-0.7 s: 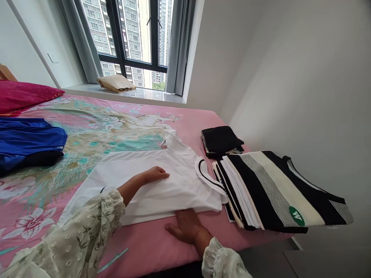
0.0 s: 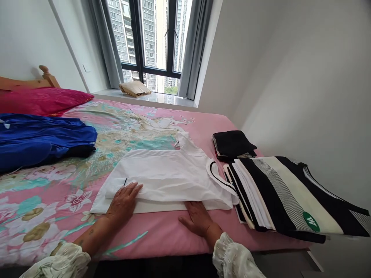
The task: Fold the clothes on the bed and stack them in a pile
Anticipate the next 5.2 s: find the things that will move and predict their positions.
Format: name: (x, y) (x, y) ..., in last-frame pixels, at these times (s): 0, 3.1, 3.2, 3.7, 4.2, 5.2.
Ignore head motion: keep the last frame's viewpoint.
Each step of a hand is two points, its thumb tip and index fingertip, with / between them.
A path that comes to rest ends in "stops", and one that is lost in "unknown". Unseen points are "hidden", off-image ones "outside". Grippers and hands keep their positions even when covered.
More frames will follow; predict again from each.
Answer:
left hand: (131, 199)/(142, 187) (112, 205)/(122, 191) (113, 205)/(122, 191) (124, 208)/(133, 194) (149, 207)/(154, 192) (112, 195)/(126, 187)

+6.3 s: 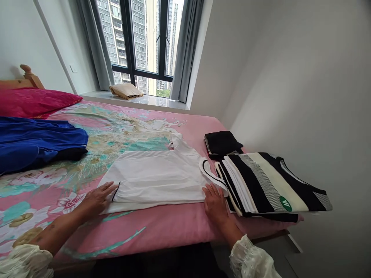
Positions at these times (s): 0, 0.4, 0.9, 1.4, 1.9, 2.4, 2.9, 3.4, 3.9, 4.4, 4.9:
right hand: (208, 199)/(203, 190) (187, 192)/(184, 184) (204, 200)/(210, 189) (184, 197)/(188, 183) (165, 193)/(166, 181) (174, 195)/(178, 182) unknown

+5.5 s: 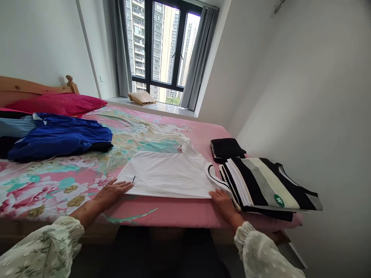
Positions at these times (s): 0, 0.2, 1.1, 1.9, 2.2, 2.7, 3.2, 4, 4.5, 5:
white long-sleeved shirt with black trim: (171, 176) (171, 187) (171, 186) (171, 187) (171, 187) (169, 184) stops
left hand: (120, 190)/(133, 187) (109, 210)/(125, 203) (170, 212)/(166, 194) (103, 193)/(103, 185) (150, 196)/(152, 187) (148, 195)/(146, 184) unknown
right hand: (218, 199)/(209, 194) (221, 215)/(211, 208) (191, 202)/(189, 193) (190, 202)/(189, 193) (191, 201)/(188, 192) (172, 200)/(173, 189) (214, 200)/(212, 194) (200, 200)/(198, 193) (226, 204)/(225, 194) (235, 199)/(230, 191)

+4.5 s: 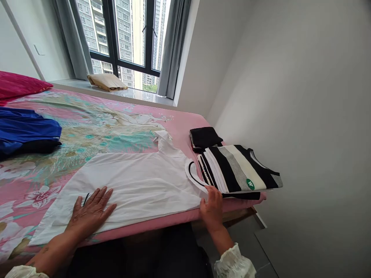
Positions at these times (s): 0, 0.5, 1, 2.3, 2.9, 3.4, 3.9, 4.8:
white long-sleeved shirt with black trim: (139, 188) (139, 186) (144, 173) (140, 186) (134, 181) (136, 183) (132, 190) (141, 199)
right hand: (203, 198)/(202, 188) (212, 190)/(208, 182) (209, 187)/(203, 184) (161, 168)/(163, 162) (156, 140)/(158, 131) (171, 133)/(171, 133) (183, 144)/(184, 142) unknown

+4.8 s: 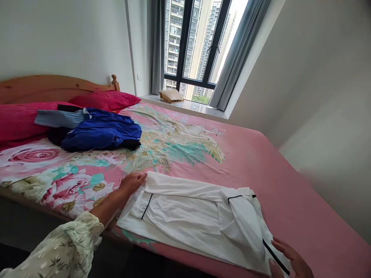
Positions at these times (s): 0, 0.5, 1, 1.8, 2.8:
white long-sleeved shirt with black trim: (194, 216) (196, 212) (194, 205) (201, 203) (207, 205)
left hand: (146, 175)/(143, 182) (150, 171)/(149, 168) (174, 186)/(173, 175) (246, 220)/(241, 202) (237, 204)/(231, 201)

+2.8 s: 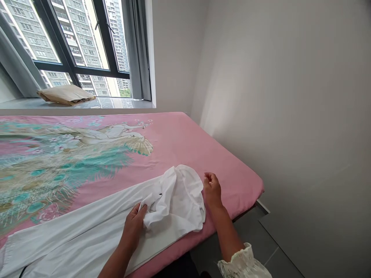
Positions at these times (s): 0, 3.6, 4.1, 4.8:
white long-sleeved shirt with black trim: (107, 234) (111, 242) (107, 243) (104, 239)
left hand: (150, 203)/(151, 201) (26, 232)/(18, 237) (121, 214)/(126, 204) (147, 201)/(149, 193)

